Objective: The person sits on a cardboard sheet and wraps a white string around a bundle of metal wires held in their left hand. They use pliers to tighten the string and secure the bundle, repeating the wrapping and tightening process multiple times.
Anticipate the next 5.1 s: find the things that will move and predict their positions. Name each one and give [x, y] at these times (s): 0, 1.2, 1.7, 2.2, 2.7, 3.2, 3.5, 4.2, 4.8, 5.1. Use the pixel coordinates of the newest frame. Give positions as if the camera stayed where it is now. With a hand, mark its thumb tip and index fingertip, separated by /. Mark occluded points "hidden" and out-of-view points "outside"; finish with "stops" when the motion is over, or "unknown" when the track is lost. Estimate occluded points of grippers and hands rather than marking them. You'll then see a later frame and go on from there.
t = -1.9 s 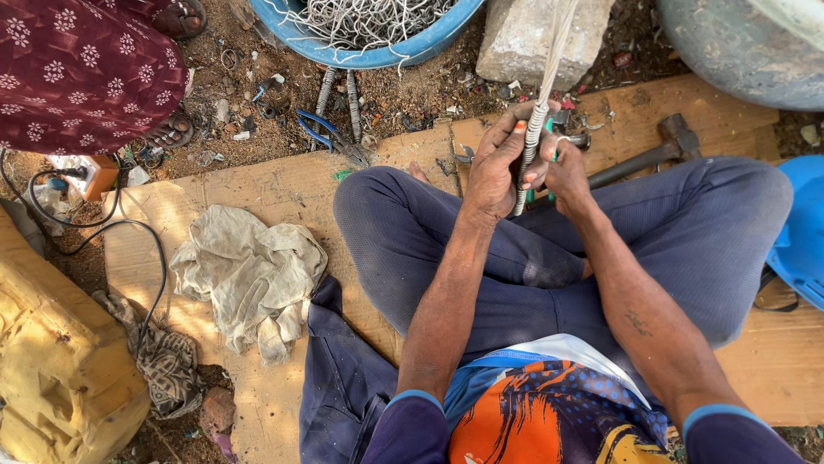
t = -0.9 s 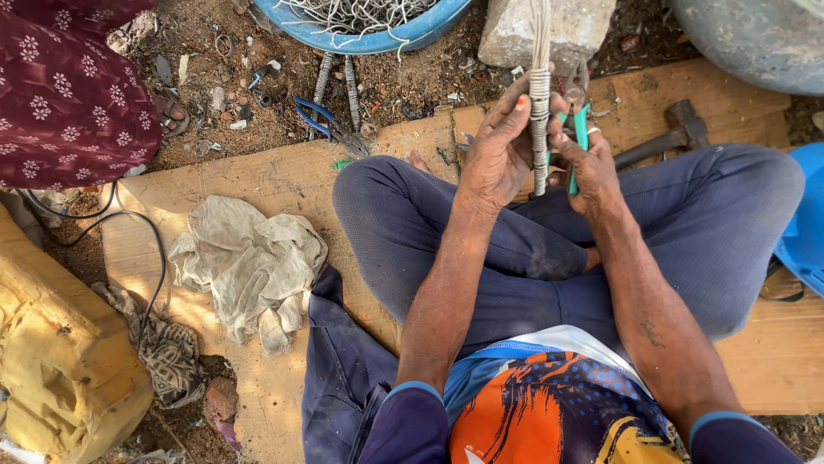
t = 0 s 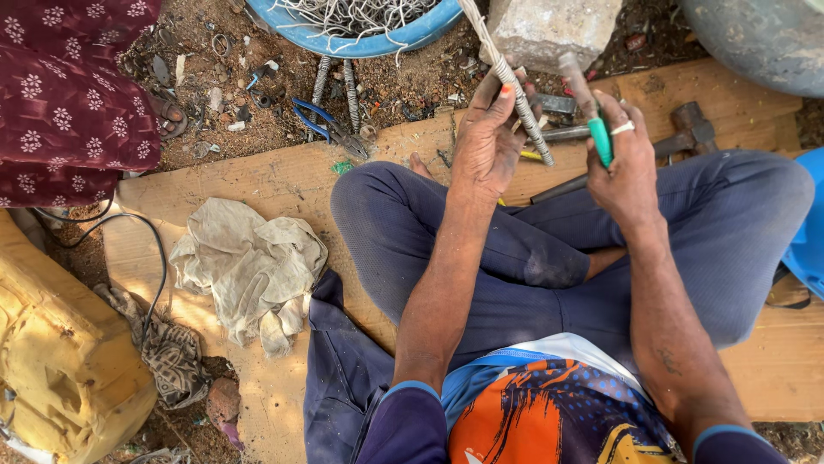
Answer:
wrapped bundle of metal wires: [507, 77] [519, 72] [527, 76] [516, 93] [524, 124] [519, 106] [524, 112] [526, 82] [521, 90] [510, 102]
green-handled pliers: [591, 113] [604, 94] [619, 100] [605, 133] [592, 186] [606, 172] [623, 170] [629, 128] [607, 138] [605, 130]
left hand: [508, 92]/[510, 65] [521, 91]/[520, 68] [527, 62]/[529, 57] [496, 32]/[519, 50] [502, 49]/[515, 77] [483, 56]/[522, 68] [490, 60]/[530, 69] [527, 82]/[540, 74] [521, 81]/[544, 78] [481, 68]/[512, 64]
right hand: [594, 140]/[599, 90] [646, 96]/[634, 57] [634, 111]/[652, 77] [626, 144]/[632, 114] [577, 211]/[580, 210] [591, 194]/[582, 187] [606, 184]/[610, 163] [653, 150]/[651, 97] [631, 158]/[630, 117] [619, 150]/[629, 130]

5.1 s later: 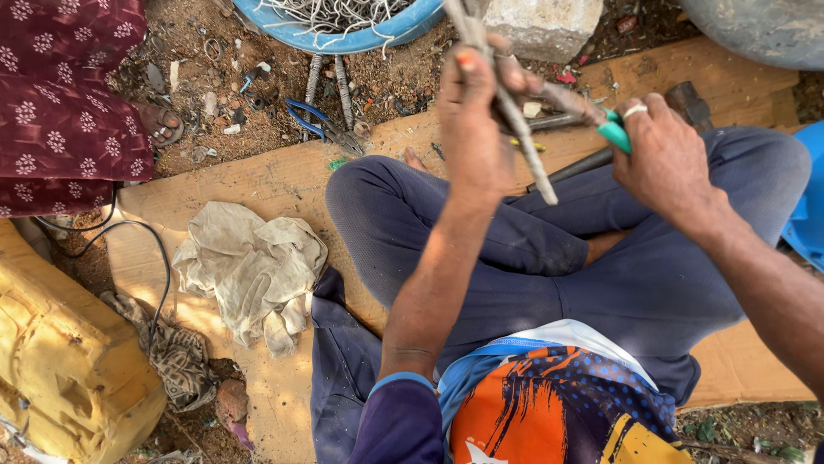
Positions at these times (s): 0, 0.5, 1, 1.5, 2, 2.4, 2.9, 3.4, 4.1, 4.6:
wrapped bundle of metal wires: [500, 93] [457, 87] [434, 88] [431, 82] [477, 80] [492, 81] [492, 81] [499, 85] [500, 90] [482, 94]
green-handled pliers: [597, 119] [580, 86] [569, 92] stops
yellow-handled cutters: [509, 156] [509, 156] [443, 145] [459, 90] [404, 91] [470, 81] hidden hidden [573, 91] [572, 114]
left hand: [468, 59]/[500, 54] [423, 55]/[453, 38] [383, 59]/[417, 44] [389, 42]/[421, 28] [434, 35]/[466, 25] [447, 37]/[478, 22] [458, 38]/[484, 20] [472, 27]/[496, 28] [463, 21]/[489, 50] [424, 26]/[461, 22]
right hand: [615, 138]/[625, 117] [531, 129]/[541, 100] [478, 174]/[494, 131] [553, 119]/[537, 84] [574, 79]/[571, 45] [616, 80]/[597, 31] [594, 61]/[597, 19] [614, 59]/[608, 12] [606, 113]/[619, 91] [630, 126]/[627, 75]

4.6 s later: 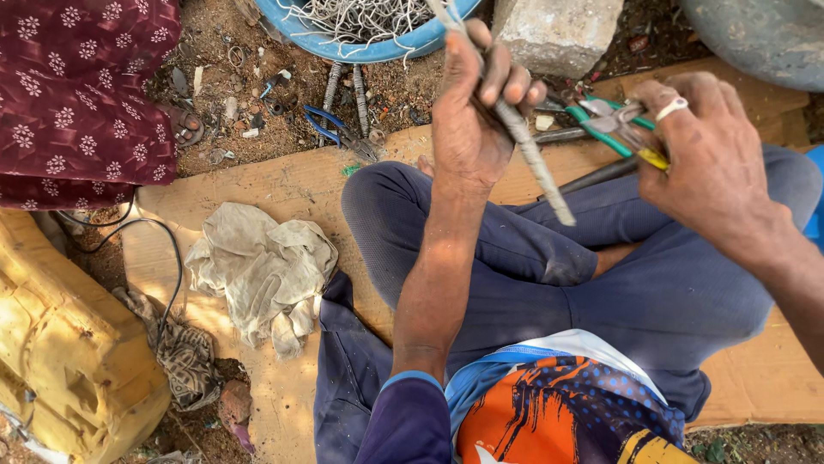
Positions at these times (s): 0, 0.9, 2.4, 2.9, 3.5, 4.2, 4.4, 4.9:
wrapped bundle of metal wires: [506, 111] [507, 122] [514, 121] [520, 123] [534, 135] [516, 126] stops
yellow-handled cutters: [626, 129] [601, 123] [604, 132] [614, 155] [628, 189] [592, 141] [584, 137] [583, 159]
left hand: [452, 46]/[488, 43] [429, 60]/[462, 64] [437, 66]/[480, 76] [441, 61]/[482, 79] [470, 55]/[499, 88] [449, 65]/[488, 93] [443, 68]/[483, 95] [457, 56]/[490, 80]
right hand: [648, 146]/[645, 96] [638, 151]/[614, 92] [626, 143]/[635, 118] [621, 180]/[634, 150] [586, 214]/[618, 217] [604, 170]/[598, 120] [600, 168]/[597, 130] [586, 177]/[595, 159]

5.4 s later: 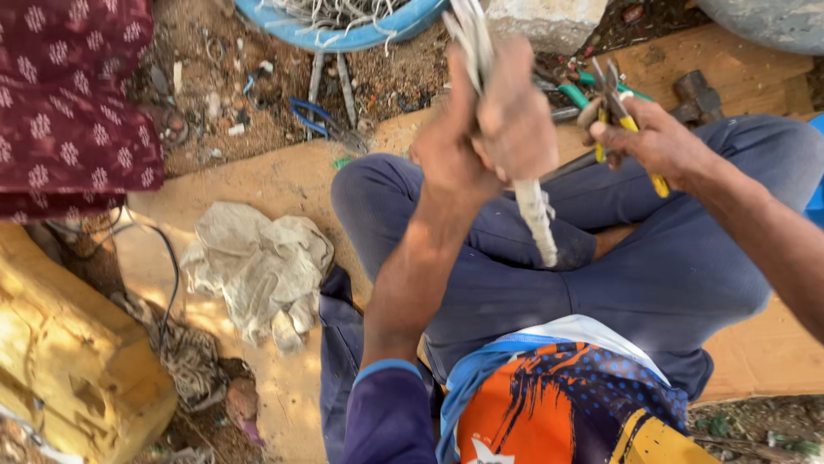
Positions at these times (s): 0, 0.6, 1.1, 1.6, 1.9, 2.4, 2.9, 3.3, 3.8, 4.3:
wrapped bundle of metal wires: [507, 135] [480, 106] [477, 101] [486, 100] [486, 102] [492, 98] [499, 119] [512, 134] [506, 129] [558, 59]
green-handled pliers: [586, 88] [567, 81] [587, 77] [612, 88] [582, 118] [577, 118] [583, 172] [579, 212] [572, 196] [595, 115]
yellow-handled cutters: [621, 119] [479, 149] stops
left hand: [449, 58]/[482, 121] [422, 34]/[461, 38] [418, 45]/[453, 28] [425, 41]/[461, 30] [426, 41]/[463, 31] [444, 36]/[484, 32] [437, 31]/[475, 64] [442, 27]/[473, 64] [451, 23]/[483, 47] [499, 38]/[510, 13]
right hand: [588, 132]/[590, 138] [567, 108]/[583, 75] [600, 106]/[614, 81] [601, 135]/[594, 109] [633, 141]/[602, 93] [624, 137]/[607, 95] [585, 204]/[593, 187] [580, 252]/[562, 259] [571, 228]/[574, 215] [578, 163]/[592, 148]

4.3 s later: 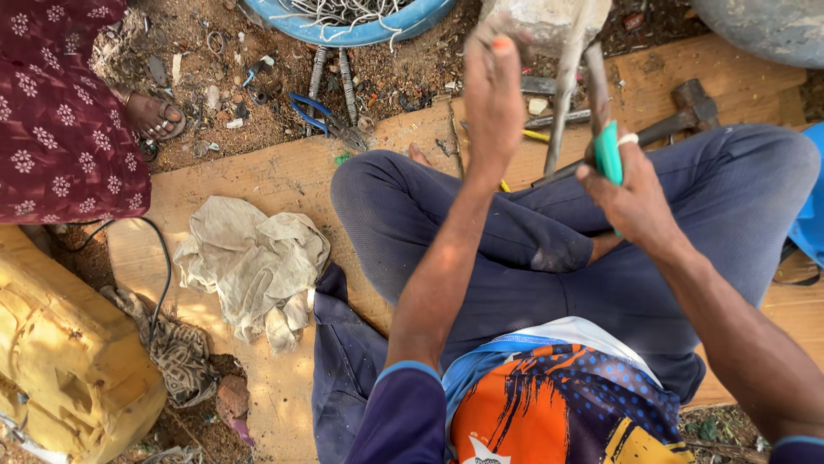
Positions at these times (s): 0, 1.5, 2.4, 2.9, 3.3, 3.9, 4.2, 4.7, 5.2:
wrapped bundle of metal wires: [569, 64] [580, 70] [583, 69] [604, 117] [598, 71] [614, 107] [601, 79] [692, 208] [592, 84]
green-handled pliers: [603, 122] [614, 109] [617, 103] [551, 129] [640, 87] [545, 134] [626, 98] [517, 239] [659, 79]
left hand: [512, 39]/[523, 15] [575, 94]/[582, 101] [579, 107]/[586, 106] [583, 163]/[625, 188] [591, 130]/[594, 128] [589, 163]/[630, 166] [570, 136]/[579, 130] [662, 246]/[682, 287] [573, 144]/[574, 137]
right hand: [580, 170]/[595, 156] [605, 141]/[620, 123] [600, 140]/[618, 121] [541, 197]/[531, 161] [623, 125]/[643, 100] [539, 191]/[533, 168] [584, 131]/[609, 109] [514, 259]/[498, 218] [629, 123]/[652, 98]

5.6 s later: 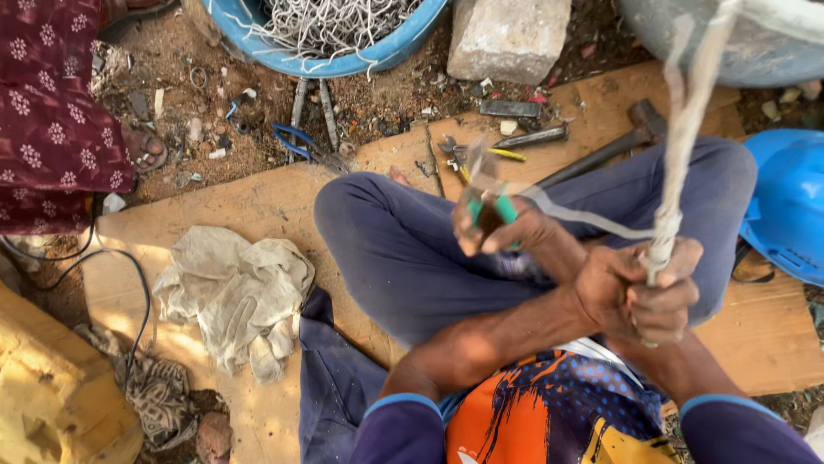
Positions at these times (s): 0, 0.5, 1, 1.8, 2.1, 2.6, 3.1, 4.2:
wrapped bundle of metal wires: [673, 187] [592, 113] [699, 194] [526, 46] [537, 61] [674, 149] [526, 58] [558, 48]
green-handled pliers: [487, 200] [632, 82] [483, 208] [556, 84] stops
left hand: [635, 251]/[646, 275] [578, 174]/[574, 170] [665, 240]/[674, 283] [531, 68]/[519, 65] [537, 78]/[534, 82] [614, 180]/[614, 234] [522, 96]/[516, 109] [536, 98]/[532, 104]
right hand: [492, 239]/[475, 211] [615, 116]/[630, 97] [494, 257]/[469, 230] [639, 72]/[647, 54] [712, 36]/[678, 36] outside/[550, 23] outside [680, 16]/[676, 5]

